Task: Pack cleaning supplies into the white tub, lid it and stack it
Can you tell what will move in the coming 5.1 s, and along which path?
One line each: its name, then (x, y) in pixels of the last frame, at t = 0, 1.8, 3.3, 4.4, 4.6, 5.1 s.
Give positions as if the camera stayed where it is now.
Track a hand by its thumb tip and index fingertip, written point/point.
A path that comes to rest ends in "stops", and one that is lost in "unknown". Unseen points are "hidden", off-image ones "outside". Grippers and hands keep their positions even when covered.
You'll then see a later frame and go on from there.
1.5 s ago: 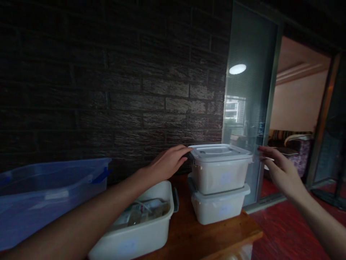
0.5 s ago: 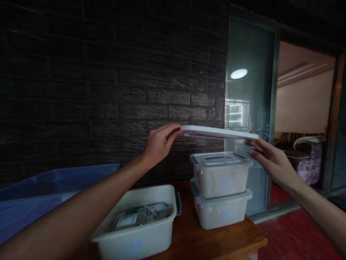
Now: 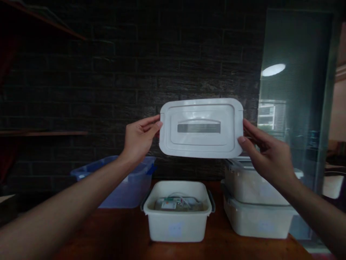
white lid with grey handle: (201, 128) (180, 198) stops
left hand: (163, 122)/(162, 117) (148, 201)/(155, 190) (159, 197)/(163, 184) (148, 199)/(156, 196) (151, 200)/(155, 194) (151, 203)/(145, 193)

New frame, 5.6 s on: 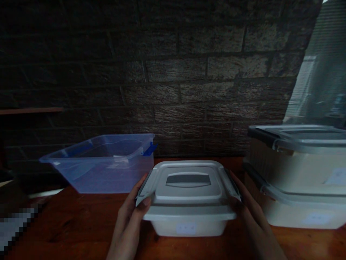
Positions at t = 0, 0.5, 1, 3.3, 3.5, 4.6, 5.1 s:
left hand: (148, 195)/(144, 177) (147, 198)/(145, 179) (146, 198)/(147, 180) (150, 161)/(161, 160) (158, 162)/(167, 160) (163, 166)/(168, 160) unknown
right hand: (236, 201)/(234, 177) (240, 206)/(238, 180) (239, 212)/(237, 181) (226, 160)/(215, 161) (222, 159)/(212, 161) unknown

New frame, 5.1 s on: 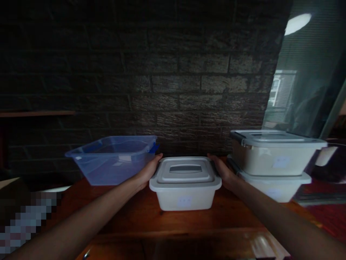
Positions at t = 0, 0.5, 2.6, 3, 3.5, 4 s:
white lid with grey handle: (185, 171) (185, 171) (194, 74) (266, 60) (296, 83) (298, 95)
white tub of cleaning supplies: (185, 196) (186, 196) (191, 106) (253, 93) (284, 108) (284, 118)
right hand: (209, 154)/(202, 155) (216, 176)/(212, 166) (248, 65)/(230, 83) (309, 54)/(289, 68) (342, 78)/(320, 88) (336, 92)/(319, 100)

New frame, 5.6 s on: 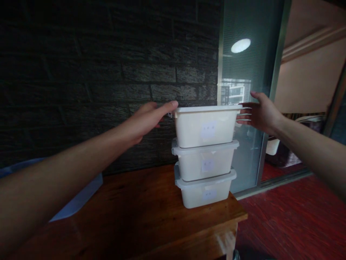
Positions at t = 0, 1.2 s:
left hand: (175, 103)/(169, 109) (186, 187)/(179, 169)
right hand: (250, 93)/(241, 106) (229, 178)/(224, 161)

